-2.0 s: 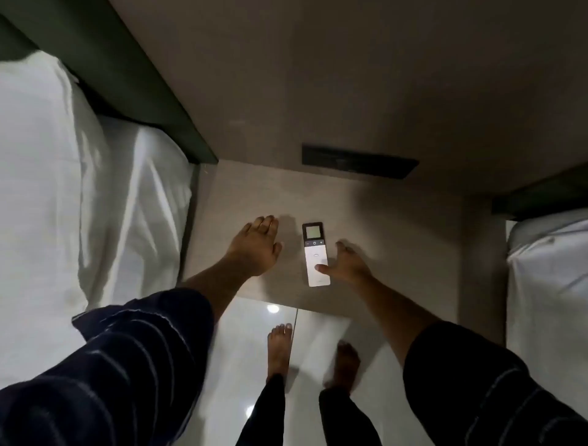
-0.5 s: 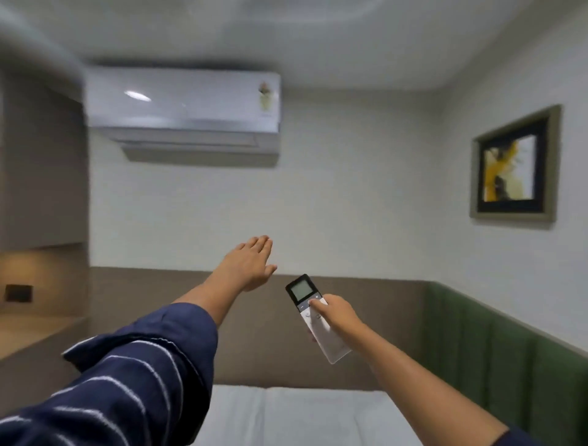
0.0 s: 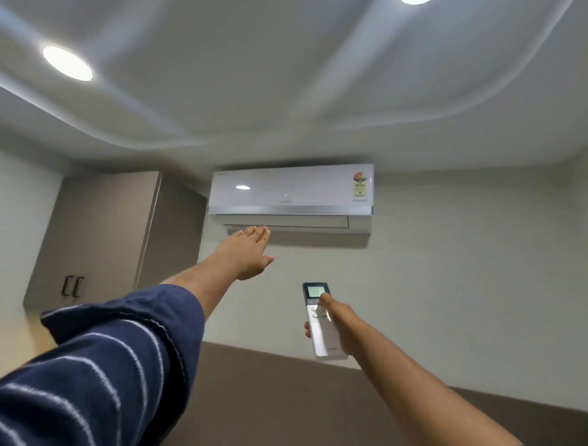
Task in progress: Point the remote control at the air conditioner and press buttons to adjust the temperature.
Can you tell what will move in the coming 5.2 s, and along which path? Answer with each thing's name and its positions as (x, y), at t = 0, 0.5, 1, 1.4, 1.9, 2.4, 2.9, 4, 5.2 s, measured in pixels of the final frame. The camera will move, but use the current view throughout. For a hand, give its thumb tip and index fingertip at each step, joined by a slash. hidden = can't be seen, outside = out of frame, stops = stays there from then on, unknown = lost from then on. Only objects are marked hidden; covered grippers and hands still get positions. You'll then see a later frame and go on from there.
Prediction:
white air conditioner remote control: (323, 320) (296, 305) (300, 297) (295, 301) (294, 313) (297, 302) (299, 308) (300, 312) (309, 307)
left hand: (271, 253)/(268, 226) (248, 247)/(247, 223) (256, 253)/(253, 229) (257, 269)/(253, 243) (249, 278)/(245, 251) (248, 264)/(244, 236) (253, 269)/(249, 241) (249, 276)/(246, 247) (255, 279)/(252, 252)
right hand: (320, 306)/(313, 315) (294, 299)/(289, 300) (299, 290)/(293, 292) (298, 298)/(288, 297) (295, 309)/(286, 308) (298, 298)/(289, 298) (299, 302)/(290, 305) (301, 307)/(291, 310) (309, 300)/(299, 303)

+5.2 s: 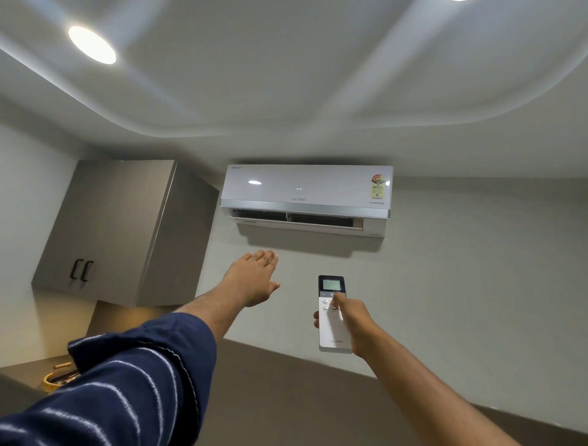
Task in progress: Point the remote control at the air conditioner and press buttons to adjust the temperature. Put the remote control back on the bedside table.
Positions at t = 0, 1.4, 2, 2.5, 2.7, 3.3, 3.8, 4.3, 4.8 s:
white air conditioner remote control: (334, 313) (330, 313) (327, 313) (322, 312) (317, 312) (316, 311) (347, 333) outside outside
left hand: (277, 279)/(275, 250) (281, 277)/(280, 246) (282, 277)/(280, 246) (280, 277)/(279, 245) (278, 275)/(276, 244) (276, 275)/(275, 245) (306, 300)/(305, 267) (459, 400)/(449, 351) outside
right hand: (334, 305)/(323, 307) (329, 309)/(320, 307) (325, 308)/(317, 305) (320, 305)/(311, 303) (315, 306)/(307, 304) (315, 305)/(306, 303) (345, 329)/(337, 324) outside outside

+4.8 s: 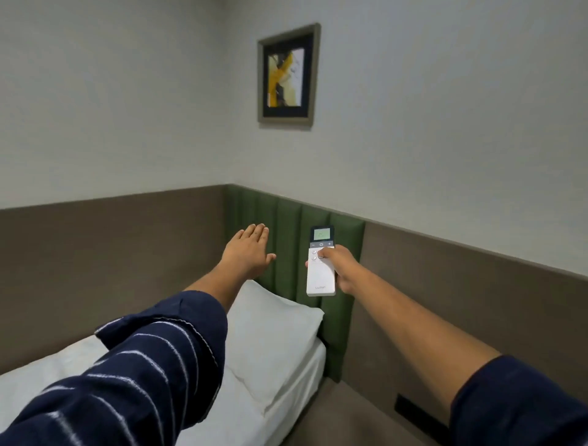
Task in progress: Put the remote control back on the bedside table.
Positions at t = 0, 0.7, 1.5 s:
white air conditioner remote control: (322, 260) (398, 356) outside
left hand: (274, 249)/(265, 221) (374, 341)/(366, 323) outside/(372, 432)
right hand: (320, 257)/(316, 253) (398, 357)/(395, 354) outside

